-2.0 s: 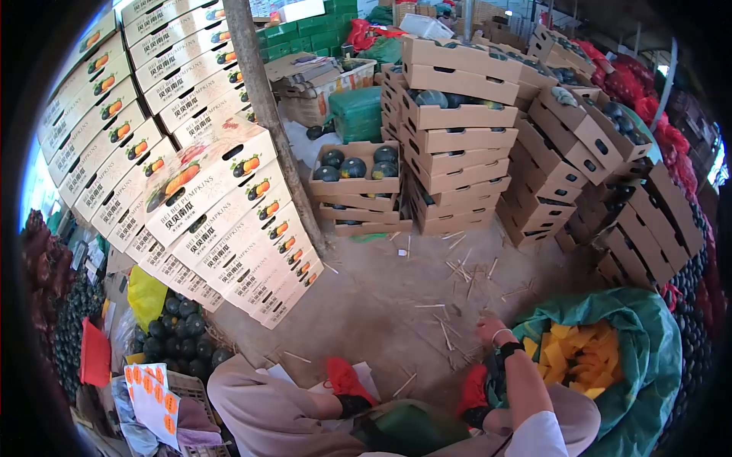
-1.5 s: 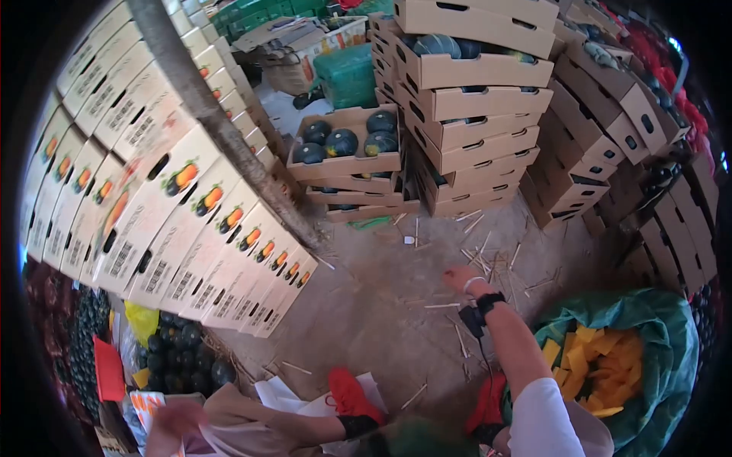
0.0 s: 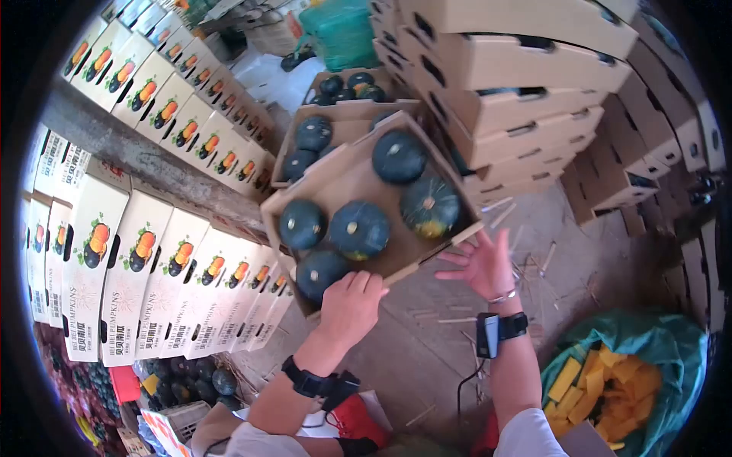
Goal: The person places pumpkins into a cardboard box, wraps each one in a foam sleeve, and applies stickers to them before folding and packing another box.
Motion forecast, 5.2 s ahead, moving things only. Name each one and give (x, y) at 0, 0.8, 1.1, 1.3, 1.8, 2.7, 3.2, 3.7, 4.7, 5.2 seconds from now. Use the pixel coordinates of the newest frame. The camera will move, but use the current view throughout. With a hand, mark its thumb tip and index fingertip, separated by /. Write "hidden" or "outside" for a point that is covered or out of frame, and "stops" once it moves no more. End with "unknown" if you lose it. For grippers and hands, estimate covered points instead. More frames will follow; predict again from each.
open cardboard box: (366, 211) (441, 353) (435, 357) stops
dark green pumpkin: (359, 230) (429, 367) (427, 365) (427, 365) (427, 365) (427, 365) (424, 361) (414, 419) (434, 354) (432, 351)
dark green pumpkin: (321, 274) (398, 389) (390, 381) stops
dark green pumpkin: (302, 224) (400, 357) (389, 343) stops
dark green pumpkin: (399, 157) (474, 337) stops
dark green pumpkin: (430, 207) (465, 382) stops
yellow foam net sleeve: hidden hidden hidden hidden hidden (412, 410) (363, 378) (395, 410) (436, 354) (432, 353)
yellow foam net sleeve: hidden hidden hidden hidden (529, 334) (518, 347) (518, 347) (518, 347) (516, 341) outside
left hand: (384, 293)/(377, 290) (411, 414)/(410, 404) (378, 401)/(369, 393) (384, 399)/(370, 387) (400, 418)/(388, 404) (399, 433)/(396, 421) (366, 399)/(365, 383) (390, 456)/(397, 422) (439, 388)/(438, 351) outside/(398, 452)
right hand: (467, 232)/(461, 217) (634, 393)/(635, 390) (640, 417)/(643, 415) (600, 399)/(605, 395) (561, 396)/(576, 378) (421, 441)/(419, 435) (418, 382)/(416, 357) (421, 413)/(410, 415) (519, 335)/(530, 315) (411, 446)/(412, 441)

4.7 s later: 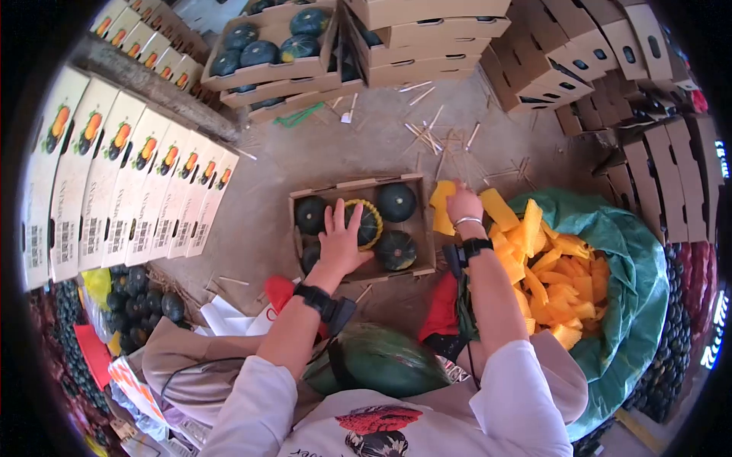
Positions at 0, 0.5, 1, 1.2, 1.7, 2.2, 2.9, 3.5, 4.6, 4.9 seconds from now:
dark green pumpkin: (312, 258) (312, 258) (312, 258) (315, 261) (324, 294) (331, 287) (326, 255) (319, 260) stops
dark green pumpkin: (311, 214) (311, 214) (311, 214) (311, 214) (311, 214) (311, 214) (311, 214) (311, 214) (310, 216) (302, 270)
yellow foam net sleeve: (444, 207) (340, 351) (316, 290) (269, 266) (306, 288) (328, 290) (331, 255) (318, 261) stops
yellow foam net sleeve: (455, 212) (455, 212) (455, 212) (455, 212) (455, 212) (455, 212) (455, 212) (329, 319) (265, 248) (277, 264)
left hand: (365, 251)/(356, 206) (333, 334)/(330, 325) (306, 298)/(311, 287) (268, 269)/(265, 260) (285, 311)/(299, 276) (335, 318)/(302, 273) (340, 272)/(331, 237) (334, 303)/(321, 264) (273, 254)/(263, 241) (274, 282)/(286, 248)
right hand: (446, 201)/(456, 182) (342, 314)/(342, 309) (321, 280)/(329, 272) (310, 275)/(309, 247) (328, 267)/(311, 269) (354, 263)/(326, 264) (411, 208)/(408, 191) (341, 286)/(340, 280) (301, 235)/(294, 203) (316, 238)/(309, 229)

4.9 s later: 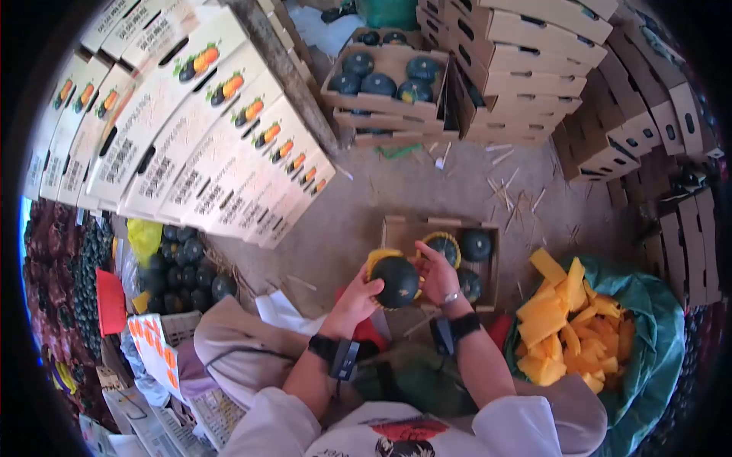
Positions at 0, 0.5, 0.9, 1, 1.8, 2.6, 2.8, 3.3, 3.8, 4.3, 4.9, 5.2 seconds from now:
dark green pumpkin: (395, 281) (405, 288) (400, 234) (403, 234) (402, 242) stops
dark green pumpkin: (475, 244) (475, 244) (475, 244) (475, 244) (475, 244) (475, 244) (476, 244) (433, 303) (422, 294) (469, 247) (478, 250) (475, 250)
yellow foam net sleeve: (383, 268) (405, 289) (410, 235) (412, 234) (402, 243) stops
yellow foam net sleeve: (547, 266) (547, 266) (547, 266) (547, 266) (553, 277) (429, 307) (417, 297) (422, 289) (426, 298) (479, 253) (483, 251) (475, 251)
yellow foam net sleeve: hidden hidden hidden hidden hidden hidden hidden hidden hidden hidden (542, 314) (511, 330)
left hand: (384, 281)/(393, 258) (407, 297)/(389, 265) (411, 254)/(409, 223) (412, 250)/(416, 221) (419, 315)/(417, 290) (420, 304)/(417, 293) (419, 302)/(419, 291) (431, 308)/(429, 280) (434, 310)/(420, 275) (490, 264)/(475, 228) (485, 275)/(493, 237) (471, 335)/(467, 307)
right hand: (417, 256)/(407, 248) (433, 273)/(416, 266) (399, 267)/(404, 256) (397, 275)/(401, 264) (546, 266)/(548, 256) (448, 305)/(448, 298) (471, 264)/(469, 248) (448, 297)/(447, 275) (455, 303)/(455, 276) (477, 279)/(479, 270) (554, 283)/(565, 276) (530, 315)/(534, 309)

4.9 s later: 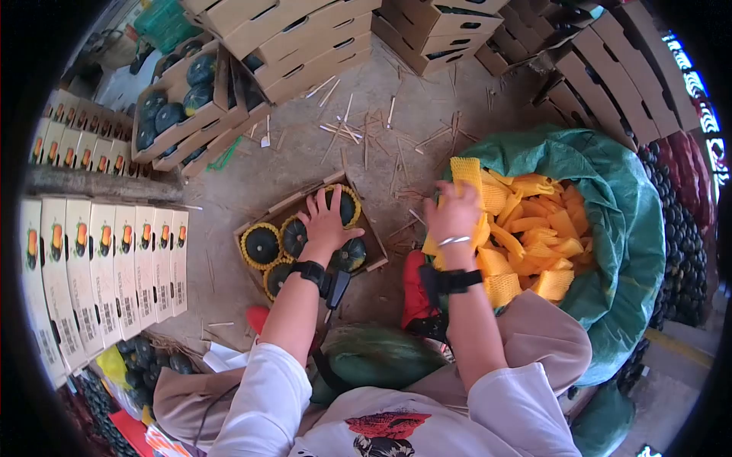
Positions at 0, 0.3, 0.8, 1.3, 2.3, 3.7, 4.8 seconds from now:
dark green pumpkin: (349, 254) (349, 254) (349, 254) (349, 254) (311, 300) (355, 244) (351, 245)
yellow foam net sleeve: (438, 242) (406, 280) (308, 362) (320, 304) (284, 300) (361, 247) (350, 246)
yellow foam net sleeve: hidden (403, 235) (410, 224) (410, 224) (410, 224) (410, 224) (324, 343)
left hand: (355, 229)/(338, 188) (353, 312)/(338, 282) (315, 335)/(308, 331) (302, 323)/(307, 311) (311, 319)/(290, 284) (367, 264)/(355, 228) (318, 338)/(314, 323)
right hand: (434, 201)/(445, 185) (418, 253)/(423, 243) (318, 354)/(314, 344) (322, 289)/(312, 283) (305, 289)/(304, 274) (380, 248)/(384, 246) (318, 315)/(318, 309)

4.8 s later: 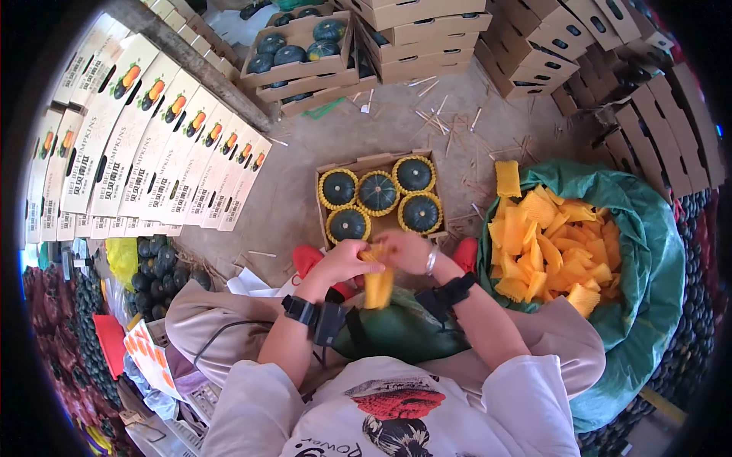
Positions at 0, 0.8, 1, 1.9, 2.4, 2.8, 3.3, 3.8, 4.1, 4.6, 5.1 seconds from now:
yellow foam net sleeve: (377, 278) (382, 225) (389, 228) hidden hidden (384, 229) stops
yellow foam net sleeve: (508, 178) (508, 178) (508, 178) (380, 260) (362, 235) (356, 157) (385, 167) (386, 166) (377, 169) stops
white sheet of orange stickers: (150, 359) (150, 359) (150, 359) (150, 359) (150, 359) (150, 359) (150, 359) (150, 359) (150, 359) (143, 364) (243, 251)
left hand: (375, 269)/(374, 256) (380, 231)/(381, 210) (385, 233)/(382, 226) (369, 262)/(370, 247) (362, 227)/(361, 220) (353, 165)/(348, 159) (374, 170)/(378, 161) (374, 185)/(381, 165) (196, 278)/(191, 259) (163, 379)/(151, 373) (251, 335)/(248, 320)
right hand: (384, 247)/(385, 243) (392, 230)/(391, 224) (426, 204)/(426, 199) (383, 235)/(381, 227) (373, 235)/(375, 228) (367, 176)/(375, 168) (382, 187)/(383, 180) (418, 165)/(417, 159) (424, 179)/(430, 158) (360, 237)/(360, 225) (268, 300)/(282, 233)

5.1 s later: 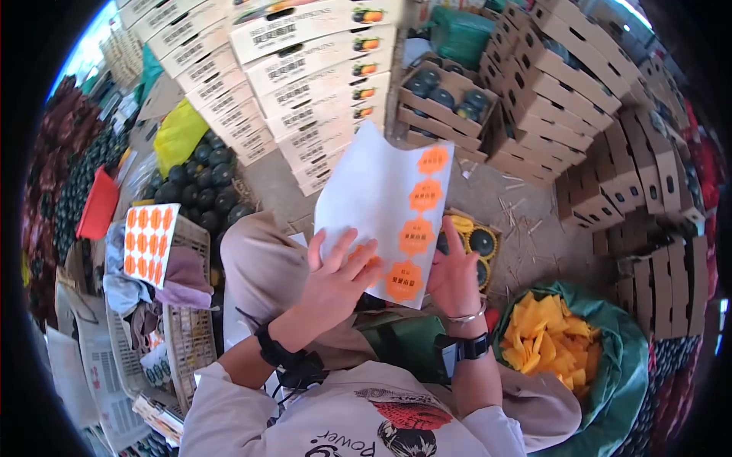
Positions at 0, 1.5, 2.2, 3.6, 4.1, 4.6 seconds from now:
white sheet of orange stickers: (383, 215) (385, 238) (385, 219) (360, 218) (391, 216) (367, 223)
orange sticker: (364, 262) (456, 237) stops
orange sticker: (403, 281) hidden (424, 238) (428, 210) stops
orange sticker: (415, 236) hidden (419, 218) (382, 211) (405, 226) (423, 238)
left hand: (366, 281)/(378, 267) (396, 250)/(394, 251) (393, 235)/(396, 234) (372, 225)/(369, 228) (377, 248)/(381, 228) (366, 236)/(368, 237)
right hand: (430, 257)/(442, 222) (447, 245)/(451, 241) (416, 254)/(420, 239) (416, 224)/(416, 213) (401, 247)/(397, 244) (426, 242)/(427, 241)

